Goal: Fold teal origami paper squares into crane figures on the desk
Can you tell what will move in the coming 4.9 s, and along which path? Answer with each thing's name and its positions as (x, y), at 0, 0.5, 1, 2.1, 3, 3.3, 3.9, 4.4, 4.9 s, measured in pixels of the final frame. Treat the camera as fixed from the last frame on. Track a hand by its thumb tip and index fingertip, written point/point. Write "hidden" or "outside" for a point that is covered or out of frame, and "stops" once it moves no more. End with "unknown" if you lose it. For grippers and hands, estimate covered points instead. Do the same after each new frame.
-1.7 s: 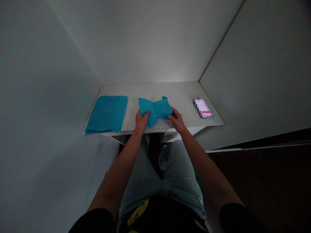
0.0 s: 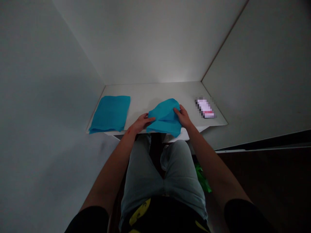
teal origami paper sheet: (165, 118) (162, 115) (158, 122) (151, 116) (153, 109) (154, 109) (156, 116) stops
left hand: (156, 117)/(154, 115) (151, 106)/(146, 109) (149, 108)/(145, 104) (153, 106)/(145, 98) (158, 102)/(154, 96) (154, 117)/(150, 107) (154, 141)/(151, 119) (142, 135)/(151, 121) (145, 128)/(149, 119)
right hand: (174, 108)/(173, 107) (175, 108)/(174, 107) (172, 110)/(176, 102) (151, 115)/(152, 108) (155, 115)/(157, 107) (155, 116)/(157, 107) (155, 110)/(159, 103) (162, 116)/(160, 109) (169, 137)/(167, 120)

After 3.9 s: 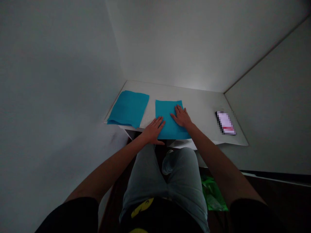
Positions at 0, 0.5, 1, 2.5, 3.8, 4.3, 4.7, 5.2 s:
left hand: (164, 145)/(165, 121) (154, 136)/(165, 124) (158, 130)/(163, 121) (167, 124)/(167, 111) (171, 126)/(172, 117) (171, 127)/(172, 115) (172, 134)/(173, 119) (175, 123)/(171, 115)
right hand: (171, 113)/(175, 107) (177, 121)/(176, 114) (181, 144)/(181, 126) (162, 114)/(165, 111) (180, 125)/(181, 122) (173, 132)/(174, 123) (180, 123)/(189, 116) (182, 121)/(183, 114)

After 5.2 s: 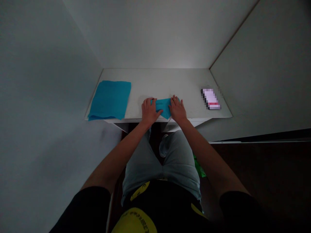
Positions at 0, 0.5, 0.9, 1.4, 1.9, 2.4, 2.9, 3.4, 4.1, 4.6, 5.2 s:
teal origami paper sheet: (163, 107) (163, 106) (163, 107) (160, 113) (161, 110) (161, 110) (160, 111) (162, 111) (161, 112) (159, 106) (160, 114)
left hand: (161, 108)/(156, 100) (163, 113)/(161, 106) (160, 106)/(162, 102) (160, 108)/(159, 106) (158, 120)/(158, 111) (157, 118)/(158, 112) (150, 117)/(151, 115) (153, 114)/(158, 108) (151, 120)/(154, 110) (147, 104)/(144, 101) (148, 120)/(149, 113)
right hand: (169, 105)/(169, 97) (168, 109)/(164, 103) (160, 120)/(162, 112) (162, 116)/(163, 107) (164, 118)/(166, 111) (167, 113)/(167, 110) (169, 116)/(168, 114) (173, 110)/(172, 102) (170, 119)/(169, 109) (171, 106)/(174, 106) (170, 118)/(168, 111)

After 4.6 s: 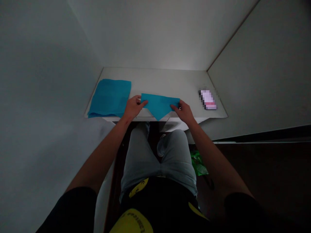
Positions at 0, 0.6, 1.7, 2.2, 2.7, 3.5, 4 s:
teal origami paper sheet: (159, 106) (160, 113) (160, 114) (160, 108) (159, 108) (161, 105) (162, 106)
left hand: (147, 103)/(144, 100) (148, 119)/(149, 112) (148, 118)/(150, 113) (147, 111)/(146, 113) (149, 117)/(155, 111) (164, 111)/(165, 108) (159, 112)/(162, 109)
right hand: (171, 106)/(173, 106) (169, 117)/(167, 110) (171, 118)/(169, 114) (171, 111)/(171, 111) (167, 117)/(162, 110) (167, 122)/(161, 117) (162, 118)/(160, 117)

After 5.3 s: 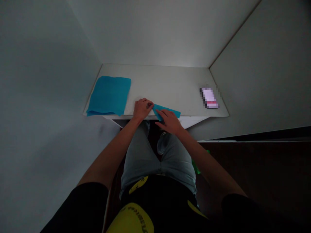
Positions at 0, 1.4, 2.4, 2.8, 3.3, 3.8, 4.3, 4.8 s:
teal origami paper sheet: (163, 112) (162, 114) (157, 107) (161, 102) (165, 103) (168, 100) (155, 100) (155, 107)
left hand: (153, 104)/(153, 105) (152, 108)/(151, 105) (153, 95)/(150, 100) (152, 86)/(151, 94) (153, 93)/(156, 97) (153, 89)/(159, 92) (153, 94)/(151, 96) (158, 108)/(155, 99)
right hand: (156, 121)/(157, 110) (174, 114)/(174, 111) (173, 109)/(169, 108) (168, 113)/(165, 109) (172, 107)/(165, 102) (159, 103)/(158, 101) (155, 113)/(157, 110) (162, 107)/(158, 101)

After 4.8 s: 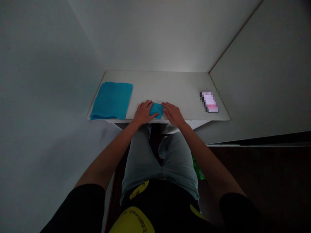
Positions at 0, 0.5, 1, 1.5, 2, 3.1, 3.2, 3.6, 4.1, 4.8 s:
teal origami paper sheet: (156, 111) (161, 110) (161, 112) (162, 113) (163, 113) (161, 106) (161, 106) (163, 105) (164, 108) (164, 111)
left hand: (159, 112)/(156, 104) (157, 118)/(159, 111) (157, 117)/(155, 112) (155, 113)/(161, 106) (160, 122)/(161, 107) (153, 107)/(152, 104) (153, 107)/(153, 103) (154, 106)/(153, 100) (156, 109)/(155, 107) (157, 107)/(156, 107)
right hand: (163, 111)/(159, 106) (164, 116)/(164, 109) (167, 115)/(166, 112) (169, 110)/(167, 105) (167, 118)/(167, 108) (168, 110)/(169, 110) (169, 111)/(169, 110) (170, 108)/(170, 109) (172, 106)/(171, 105) (170, 108)/(171, 108)

